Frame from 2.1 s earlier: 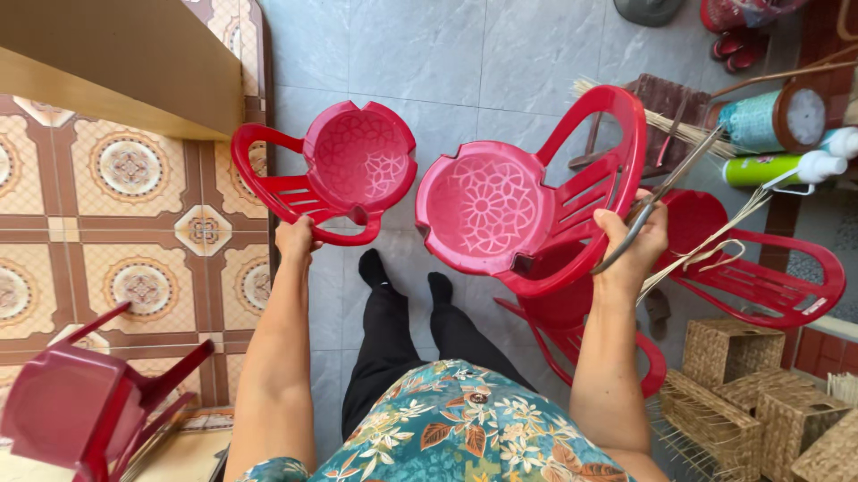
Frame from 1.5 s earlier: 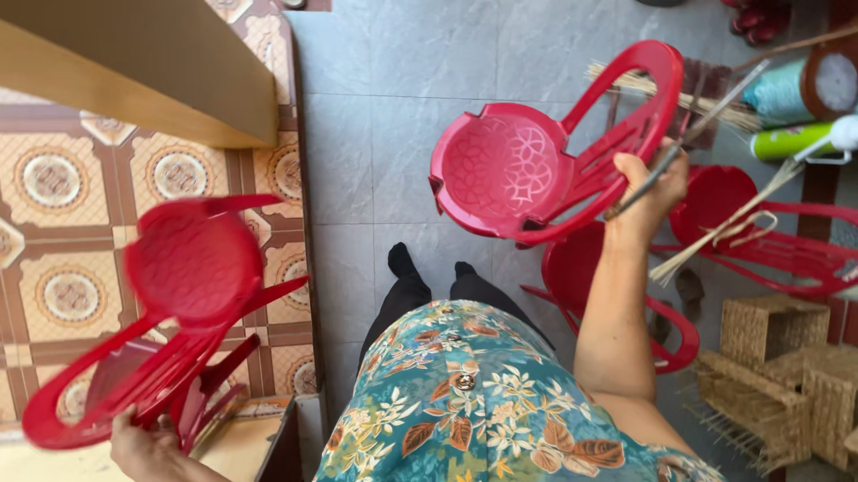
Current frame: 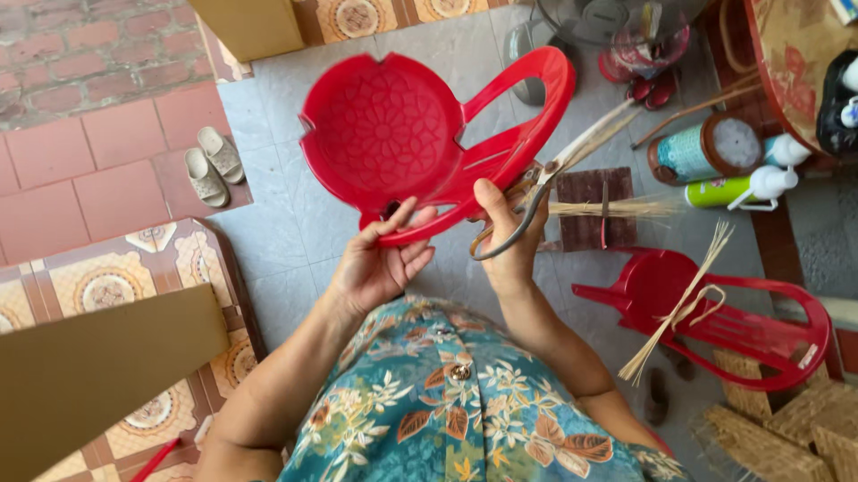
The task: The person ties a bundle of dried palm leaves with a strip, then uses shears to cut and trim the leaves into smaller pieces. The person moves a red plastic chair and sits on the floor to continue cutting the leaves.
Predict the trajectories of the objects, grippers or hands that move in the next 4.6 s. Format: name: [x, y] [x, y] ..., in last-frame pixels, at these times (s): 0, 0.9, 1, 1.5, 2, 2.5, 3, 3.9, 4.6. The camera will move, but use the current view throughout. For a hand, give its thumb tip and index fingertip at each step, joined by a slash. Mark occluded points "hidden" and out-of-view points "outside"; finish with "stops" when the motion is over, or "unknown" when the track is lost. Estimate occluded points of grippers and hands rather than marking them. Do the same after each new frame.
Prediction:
red plastic chair: [426, 147] outside outside outside outside outside outside outside outside
metal shears: [550, 174] outside outside outside outside outside outside outside outside
left hand: [386, 221]/[412, 198] outside outside outside outside outside outside outside outside
right hand: [483, 187]/[504, 171] outside outside outside outside outside outside outside outside

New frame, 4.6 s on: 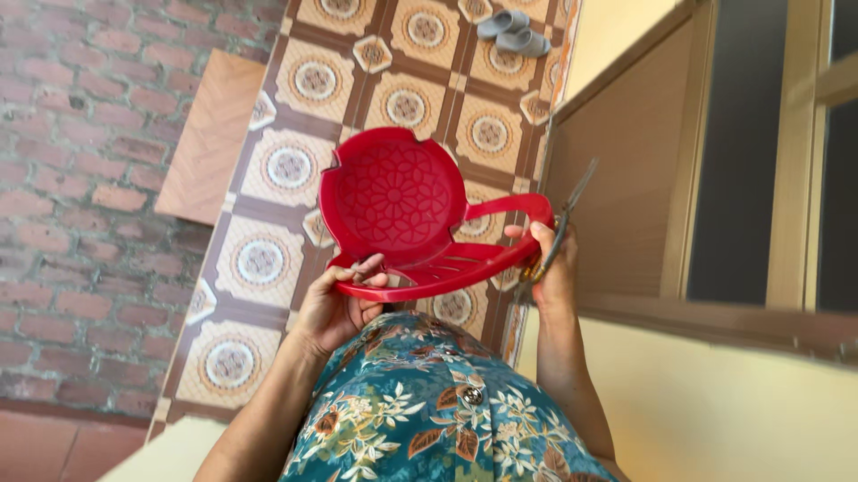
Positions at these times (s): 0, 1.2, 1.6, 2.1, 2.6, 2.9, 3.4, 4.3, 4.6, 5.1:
red plastic chair: [413, 218] outside outside outside outside outside outside outside outside outside
metal shears: [560, 225] outside outside outside outside outside outside outside outside outside
left hand: [350, 269]/[380, 257] outside outside outside outside outside outside outside outside outside
right hand: [539, 225]/[539, 218] outside outside outside outside outside outside outside outside outside

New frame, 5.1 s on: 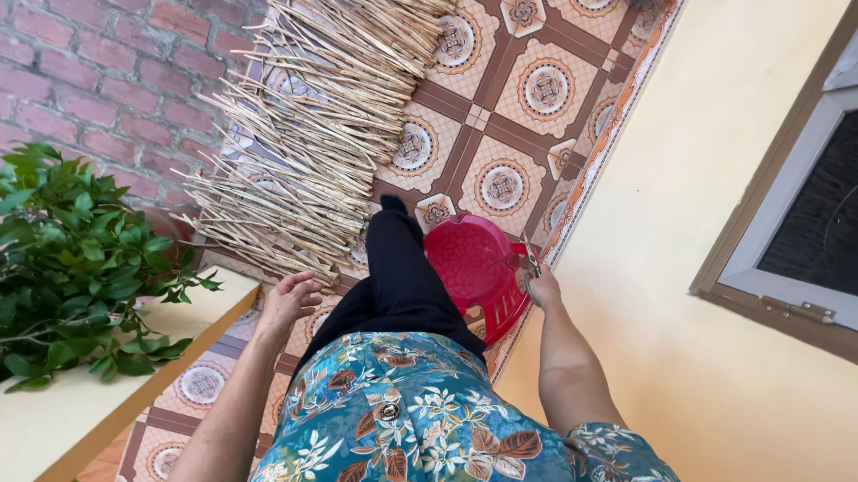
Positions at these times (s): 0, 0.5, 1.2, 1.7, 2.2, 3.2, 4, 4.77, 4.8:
red plastic chair: [480, 270] [501, 248] [553, 165] [586, 97] [606, 55] outside stops
metal shears: [532, 258] [549, 235] [627, 113] [672, 19] outside outside outside outside outside
left hand: [310, 280]/[313, 272] [340, 275]/[356, 268] [420, 143]/[420, 144] [466, 27]/[465, 31] outside outside outside outside outside
right hand: [521, 268]/[526, 259] [538, 247]/[552, 238] [625, 131]/[637, 116] [676, 20]/[684, 14] outside outside outside outside outside

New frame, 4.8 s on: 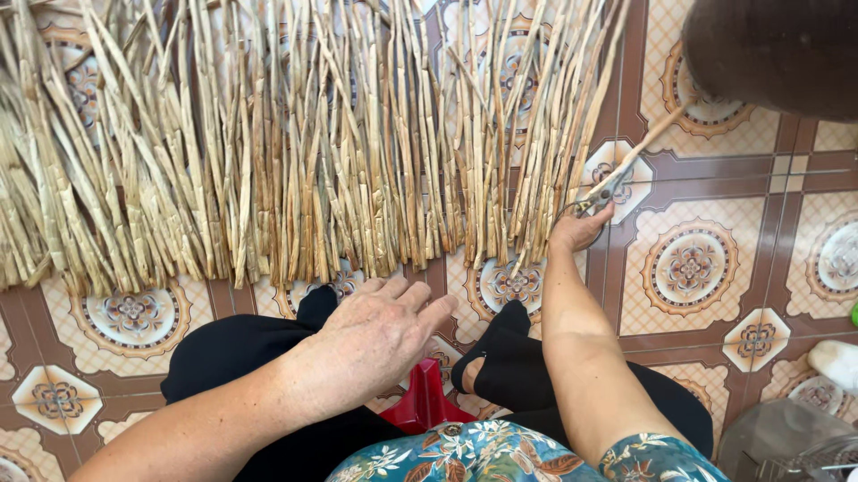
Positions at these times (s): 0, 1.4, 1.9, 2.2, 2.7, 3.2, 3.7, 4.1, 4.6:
metal shears: [601, 194] [436, 216] [421, 208] [418, 207] [415, 224] [407, 223] [435, 230] [479, 291] [472, 320]
dried palm leaf: hidden hidden hidden hidden hidden [280, 187] [217, 390] outside outside
left hand: [428, 350]/[445, 300] [264, 202]/[262, 184] [370, 243]/[383, 222] [332, 232]/[338, 215] [325, 224]/[307, 211] [308, 228]/[296, 213] [229, 276]/[242, 259] [231, 434]/[252, 404] [356, 308]/[387, 297]
right hand: [572, 209]/[610, 196] [454, 228]/[444, 203] [436, 240]/[441, 193] [434, 246]/[436, 198] [430, 259]/[430, 212] [426, 261]/[427, 213] [438, 271]/[441, 216] [458, 328]/[466, 266] [448, 369]/[471, 291]

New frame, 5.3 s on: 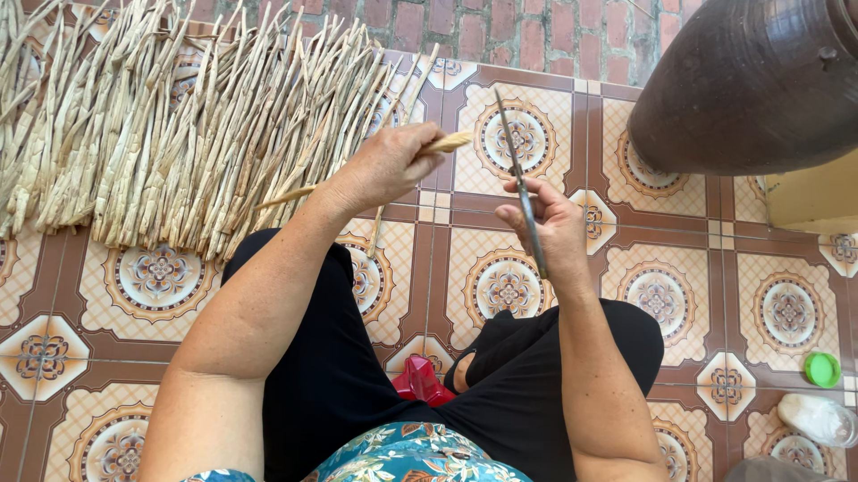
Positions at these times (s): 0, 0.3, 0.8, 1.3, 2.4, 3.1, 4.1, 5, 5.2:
metal shears: [521, 187] [537, 178] [478, 194] [487, 187] [611, 171] [611, 173] [577, 170] [519, 171] [518, 171]
dried palm leaf: [369, 170] [347, 99] [276, 84] [311, 93] [503, 189] [492, 233] stops
dried palm leaf: [401, 127] [401, 127] [401, 127] [401, 127] [401, 127] [409, 122] [461, 65] [360, 163] [362, 162]
left hand: [446, 159]/[444, 147] [321, 45]/[338, 37] [141, 51]/[146, 23] [177, 45]/[207, 40] [481, 218]/[494, 210] [394, 227]/[395, 210] [475, 87]/[478, 63] [427, 143]/[434, 146] [428, 143]/[438, 144]
right hand: [500, 210]/[507, 187] [527, 182]/[517, 172] [476, 199]/[463, 196] [487, 189]/[471, 187] [632, 165]/[596, 157] [631, 171]/[598, 164] [584, 165]/[561, 157] [489, 201]/[508, 159] [489, 202]/[507, 159]

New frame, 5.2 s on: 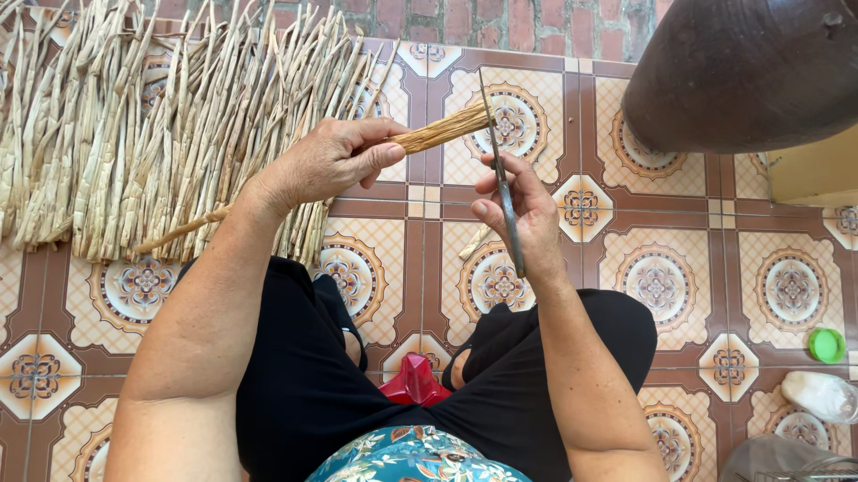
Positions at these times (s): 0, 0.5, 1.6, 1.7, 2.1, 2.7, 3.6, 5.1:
metal shears: [500, 171] [512, 168] [488, 175] [489, 174] [483, 174] [481, 169] [493, 161] [522, 134]
dried palm leaf: [328, 175] [438, 180] [455, 182] [457, 188] [466, 197] [464, 203] [450, 169] [483, 151]
left hand: [401, 149]/[413, 147] [465, 168]/[474, 137] [469, 161]/[473, 134] [468, 162]/[476, 141] [470, 167]/[477, 157] [464, 162]/[473, 154] [435, 133]/[456, 125] [283, 41]/[243, 10]
right hand: [471, 206]/[489, 158] [477, 193]/[498, 150] [450, 210]/[492, 154] [450, 210]/[493, 151] [447, 211]/[487, 158] [447, 204]/[487, 157] [458, 192]/[482, 150] [507, 157]/[535, 121]

